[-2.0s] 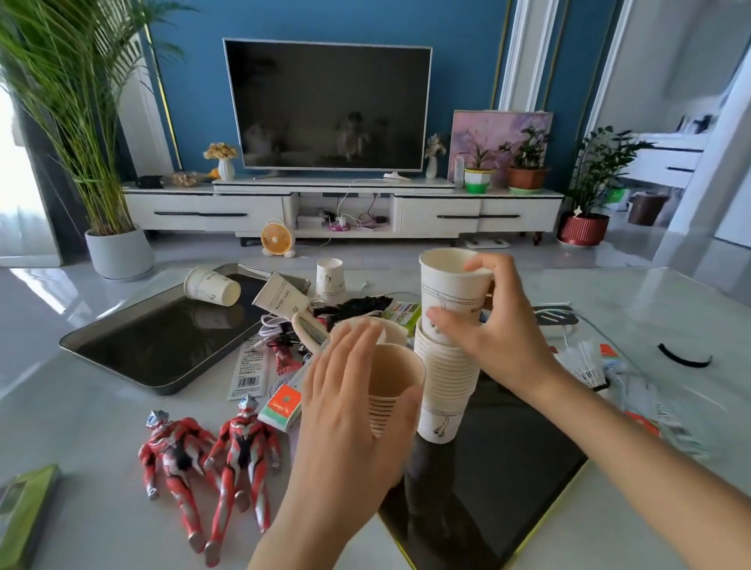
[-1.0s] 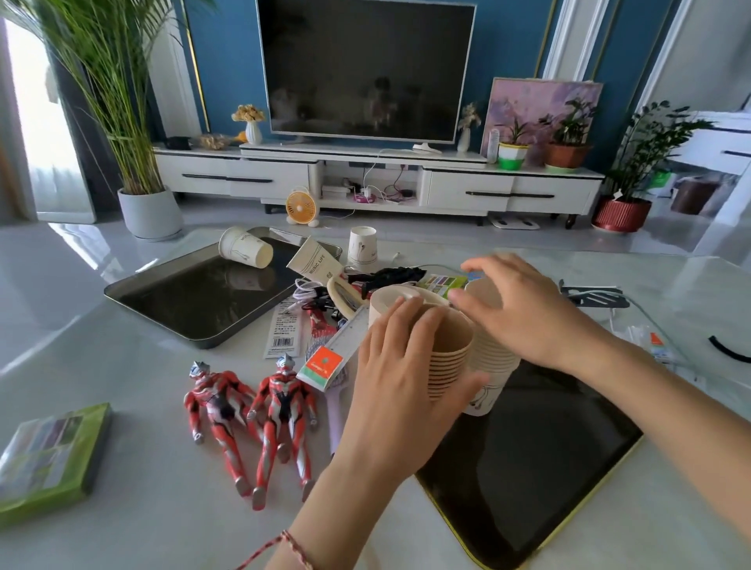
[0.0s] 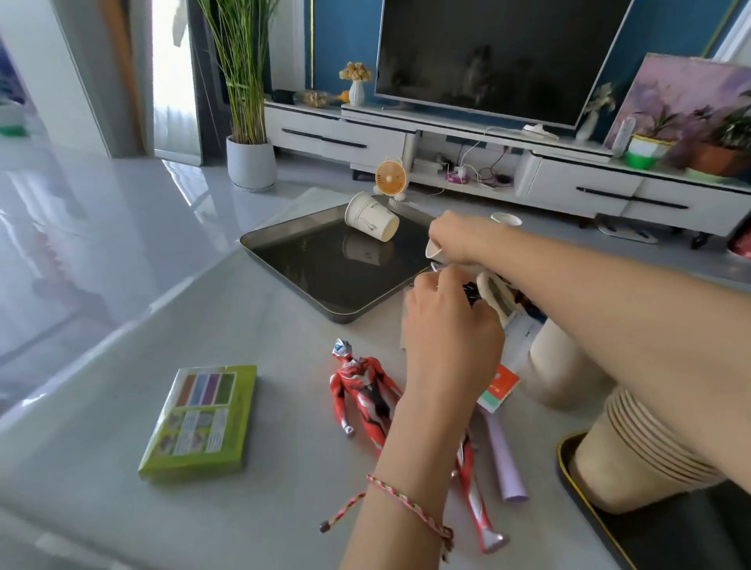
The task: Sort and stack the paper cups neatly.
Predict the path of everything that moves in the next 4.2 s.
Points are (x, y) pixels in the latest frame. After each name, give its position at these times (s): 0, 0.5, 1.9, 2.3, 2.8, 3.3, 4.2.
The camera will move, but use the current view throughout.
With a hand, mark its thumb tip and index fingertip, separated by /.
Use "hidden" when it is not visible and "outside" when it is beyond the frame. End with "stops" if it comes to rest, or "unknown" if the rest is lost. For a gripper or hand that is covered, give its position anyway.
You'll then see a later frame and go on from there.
white paper cup: (437, 250) (645, 199) outside outside outside stops
white paper cup: (506, 221) (506, 221) (506, 221) (506, 221) (506, 221) (498, 239) (650, 264)
left hand: (474, 295)/(471, 265) (547, 311)/(537, 297) outside/(661, 344) (733, 385)/(645, 334) (547, 315)/(515, 302) (596, 294)/(548, 266) (648, 240)/(630, 249)
right hand: (443, 251)/(444, 246) (690, 181)/(686, 178) outside outside (569, 244)/(568, 223) (492, 236)/(499, 218) outside/(742, 211)

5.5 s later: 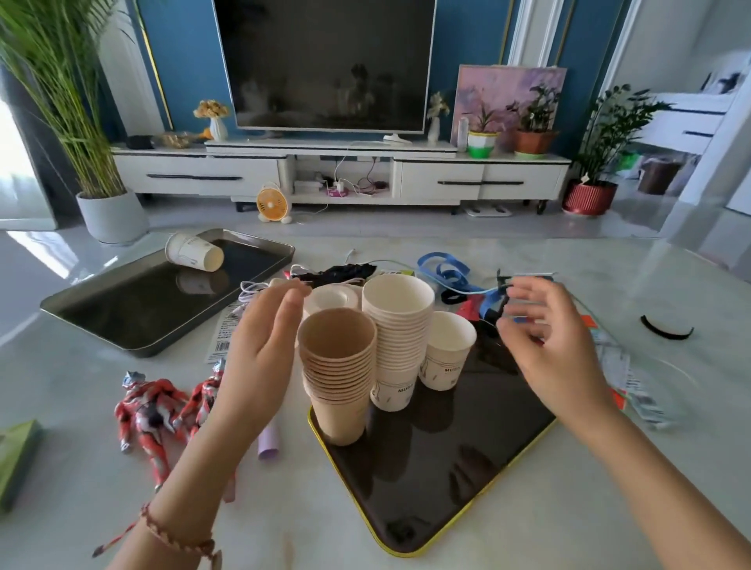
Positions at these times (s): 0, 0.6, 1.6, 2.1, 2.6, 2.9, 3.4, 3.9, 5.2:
white paper cup: (194, 251) (194, 251) (181, 256) (66, 305) (320, 248) (491, 283) (460, 296) (447, 325) hidden
toilet paper roll: (330, 301) (330, 301) (330, 301) (330, 301) (330, 301) (330, 301) (330, 301) (330, 301) (322, 330)
left hand: (300, 283)/(317, 283) (156, 302)/(154, 296) (82, 327)/(88, 315) (49, 274)/(59, 302) (347, 281)/(320, 222) (402, 328)/(378, 280) (400, 335)/(377, 309) (389, 331)/(368, 305) (216, 321)/(218, 310)
right hand: (489, 315)/(507, 276) (212, 265)/(227, 252) (185, 274)/(208, 250) (116, 326)/(107, 312) (322, 314)/(312, 184) (463, 314)/(514, 249) (443, 326)/(478, 258) (435, 339)/(466, 267) (324, 331)/(328, 298)

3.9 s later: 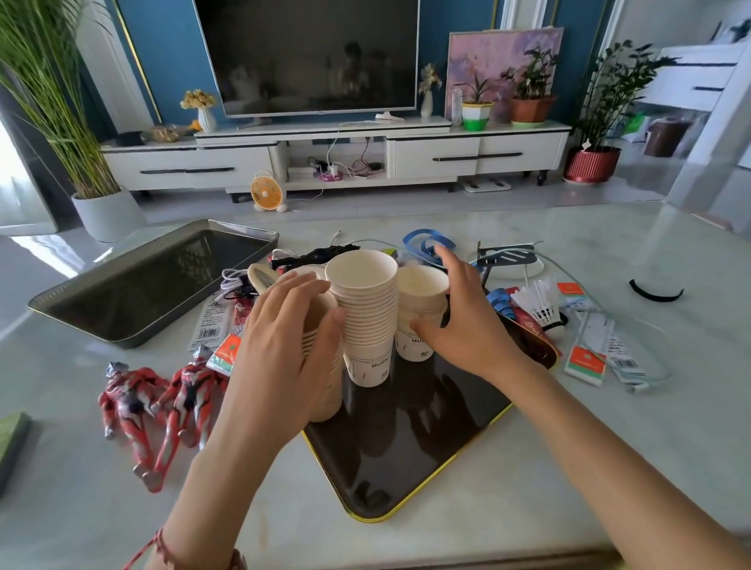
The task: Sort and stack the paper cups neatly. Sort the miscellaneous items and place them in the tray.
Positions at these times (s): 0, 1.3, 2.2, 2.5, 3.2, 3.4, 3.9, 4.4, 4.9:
white paper cup: (414, 341) (414, 341) (414, 341) (414, 341) (414, 341) (414, 341) (427, 358) (426, 371) (426, 371)
white paper cup: (420, 301) hidden (417, 303) (417, 303) (417, 303) (417, 303) (428, 329) (427, 339) (427, 339)
toilet paper roll: (305, 275) (302, 313) (514, 232) (508, 294) (461, 296) (461, 296) (490, 329) (513, 346) (487, 350)
black tray with yellow rim: (405, 409) (405, 409) (405, 409) (405, 409) (405, 409) (404, 396) (421, 427) (431, 444) (421, 449)
stack of brown paper cups: (322, 353) (322, 353) (322, 353) (322, 353) (322, 353) (322, 353) (292, 354) (282, 359) (282, 359)
left hand: (344, 307)/(331, 284) (181, 307)/(187, 298) (281, 304)/(257, 250) (275, 305)/(262, 276) (310, 333)/(263, 291) (493, 464)/(485, 444) (454, 510)/(433, 445) (479, 497)/(448, 439) (478, 501)/(442, 450)
right hand: (408, 315)/(436, 241) (301, 314)/(307, 282) (562, 203)/(529, 214) (513, 269)/(545, 247) (515, 313)/(507, 294) (517, 329)/(514, 310) (556, 385)/(547, 374) (599, 310)/(591, 305) (516, 300)/(509, 324)

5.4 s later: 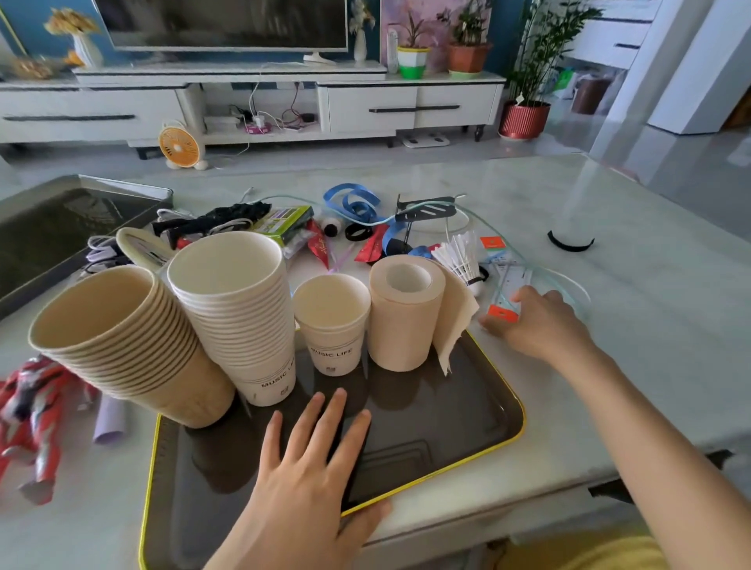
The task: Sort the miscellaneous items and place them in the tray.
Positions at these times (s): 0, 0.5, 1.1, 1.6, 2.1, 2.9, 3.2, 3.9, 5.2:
packaged ruler with orange end: (509, 294) (504, 298) (535, 274) (522, 364) (347, 494) (333, 497) stops
packaged ruler with orange end: (499, 259) (499, 259) (499, 259) (499, 259) (499, 259) (507, 280) (512, 295) (527, 291) (444, 427)
left hand: (390, 472)/(359, 423) (385, 471)/(353, 431) (397, 504)/(370, 401) (395, 475)/(392, 389) (417, 503)/(410, 465) (420, 515)/(412, 475) (422, 503)/(415, 481) (421, 497)/(413, 479) (401, 451)/(389, 393)
right hand: (480, 313)/(516, 297) (482, 328)/(488, 317) (538, 265)/(539, 264) (581, 307)/(584, 303) (513, 328)/(507, 323) (505, 297)/(532, 289) (498, 306)/(518, 302) (521, 293)/(516, 288) (413, 425)/(425, 393)

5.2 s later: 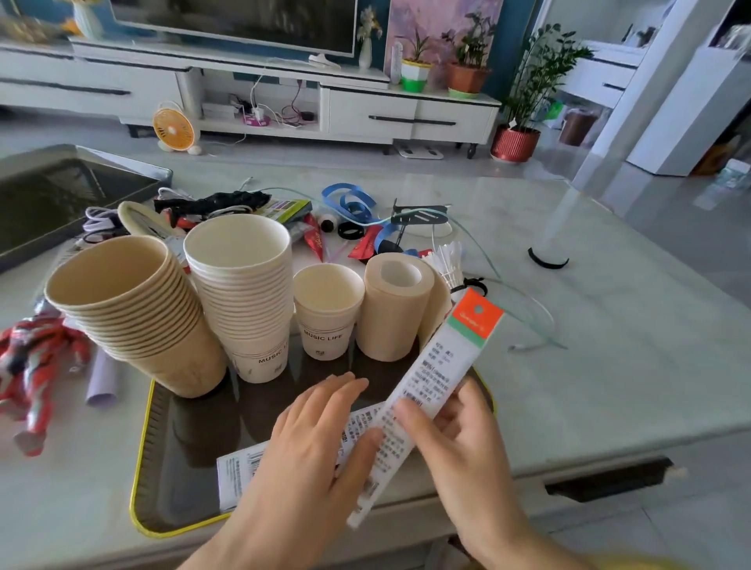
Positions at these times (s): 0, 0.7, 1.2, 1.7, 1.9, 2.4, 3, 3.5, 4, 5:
white paper cup: (327, 328) (327, 328) (327, 328) (327, 328) (327, 328) (327, 328) (291, 295) (286, 292) stops
white paper cup: (327, 293) (327, 293) (327, 293) (327, 293) (327, 293) (327, 293) (289, 263) stops
toilet paper roll: (394, 306) (394, 306) (394, 306) (394, 306) (394, 306) (394, 306) (351, 270) (344, 265) stops
black tray with yellow rim: (311, 405) (311, 405) (311, 405) (311, 405) (311, 405) (311, 392) (279, 361) (267, 357) stops
packaged ruler with orange end: (317, 452) (317, 452) (317, 452) (317, 452) (317, 452) (283, 437) (259, 399) stops
packaged ruler with orange end: (425, 402) (364, 432) (324, 448) (294, 448) (294, 448) (287, 439) (264, 399) (246, 413) (265, 401) (265, 401)
white shuttlecock: (447, 267) (447, 267) (447, 267) (447, 267) (447, 267) (447, 268) (451, 259) (374, 322) (380, 329) (380, 329)
red sachet: (446, 309) (446, 309) (446, 309) (446, 309) (446, 309) (446, 309) (446, 309) (446, 309) (424, 281) (318, 310)
stack of brown paper cups: (141, 315) (141, 315) (141, 315) (141, 315) (141, 315) (141, 315) (113, 287) (106, 290) stops
left hand: (384, 422)/(375, 374) (345, 424)/(365, 376) (389, 440)/(362, 390) (370, 443)/(345, 434) (370, 445)/(346, 433) (362, 421)/(336, 414) (337, 400)/(322, 363) (313, 421)/(304, 391) (319, 407)/(306, 374) (271, 387)/(268, 327)
right hand: (395, 403)/(409, 376) (437, 351)/(440, 342) (372, 408)/(380, 413) (468, 297)/(466, 311) (468, 286)/(458, 282) (450, 286)/(465, 257) (446, 272)/(460, 251) (387, 340)/(369, 317) (429, 296)/(446, 285) (379, 286)/(379, 304)

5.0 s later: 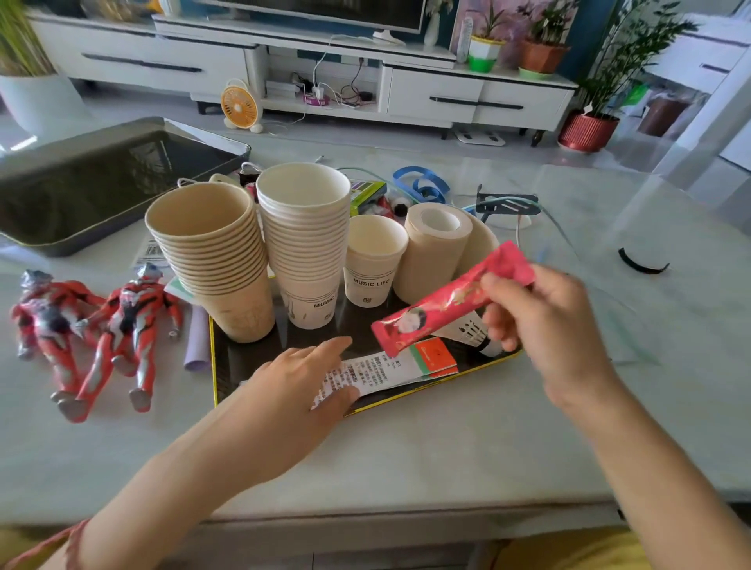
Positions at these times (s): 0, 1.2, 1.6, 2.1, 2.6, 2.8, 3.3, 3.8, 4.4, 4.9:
white paper cup: (371, 275) (371, 275) (371, 275) (371, 275) (371, 275) (371, 275) (371, 275) (371, 275) (462, 284) (529, 285)
white paper cup: (375, 241) (375, 241) (375, 241) (375, 241) (375, 241) (375, 241) (375, 241) (375, 241) (475, 253) (547, 254)
toilet paper roll: (432, 251) (432, 251) (432, 251) (432, 251) (432, 251) (432, 251) (432, 251) (432, 251) (529, 273) (597, 281)
black tray with yellow rim: (358, 335) (358, 335) (358, 335) (358, 335) (358, 335) (358, 335) (358, 335) (365, 341) (461, 337) (526, 335)
packaged ruler with orange end: (182, 288) (182, 288) (185, 272) (106, 258) (218, 373) (312, 374) (340, 387) (355, 387) (452, 385) (521, 375)
white shuttlecock: (472, 331) (472, 331) (472, 331) (472, 331) (472, 331) (472, 331) (472, 331) (472, 331) (558, 348) (618, 353)
red sachet: (453, 301) (291, 380) (286, 385) (300, 376) (332, 338) (339, 345) (339, 345) (339, 345) (473, 360) (578, 370)
stack of brown paper cups: (216, 261) (216, 261) (216, 261) (216, 261) (216, 261) (216, 261) (216, 261) (216, 261) (342, 255) (437, 245)
left hand: (361, 373)/(357, 310) (138, 341)/(145, 325) (180, 269)/(177, 265) (5, 235)/(1, 228) (39, 333)/(50, 310) (244, 348)/(238, 351) (282, 375)/(283, 355) (278, 393)/(253, 343) (371, 374)/(343, 322) (440, 340)/(405, 299)
right hand: (482, 278)/(484, 298) (337, 343)/(327, 352) (328, 355)/(318, 362) (324, 366)/(315, 334) (356, 315)/(344, 308) (379, 292)/(360, 303) (386, 356)/(373, 353) (481, 302)/(481, 303) (582, 333)/(581, 342) (659, 347)/(653, 348)

